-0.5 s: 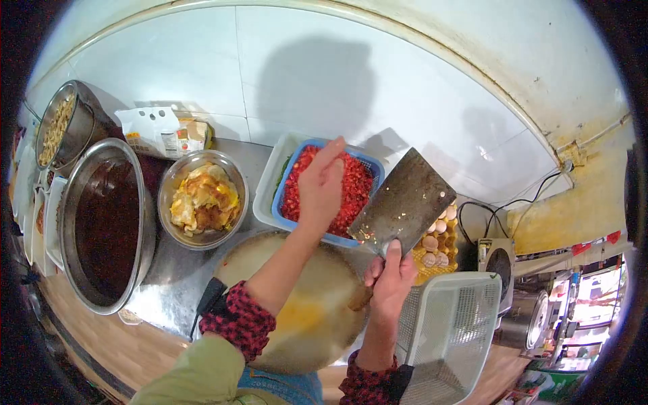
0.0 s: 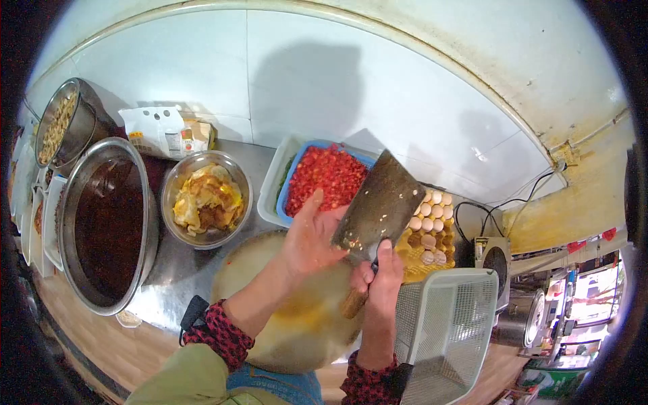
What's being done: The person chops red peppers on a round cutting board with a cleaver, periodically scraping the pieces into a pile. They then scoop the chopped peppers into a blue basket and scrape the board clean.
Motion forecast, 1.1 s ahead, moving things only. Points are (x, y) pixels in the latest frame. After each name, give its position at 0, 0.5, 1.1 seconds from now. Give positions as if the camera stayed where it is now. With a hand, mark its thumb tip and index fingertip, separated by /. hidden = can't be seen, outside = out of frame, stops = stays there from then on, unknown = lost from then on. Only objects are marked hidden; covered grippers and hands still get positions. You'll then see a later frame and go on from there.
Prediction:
steel cleaver with wooden handle: (379, 210) (397, 252) (405, 219)
left hand: (321, 188)/(370, 201) (358, 181)/(361, 159) (380, 235)/(392, 193)
right hand: (390, 240)/(366, 251) (392, 285)/(382, 287) (418, 257)/(389, 257)

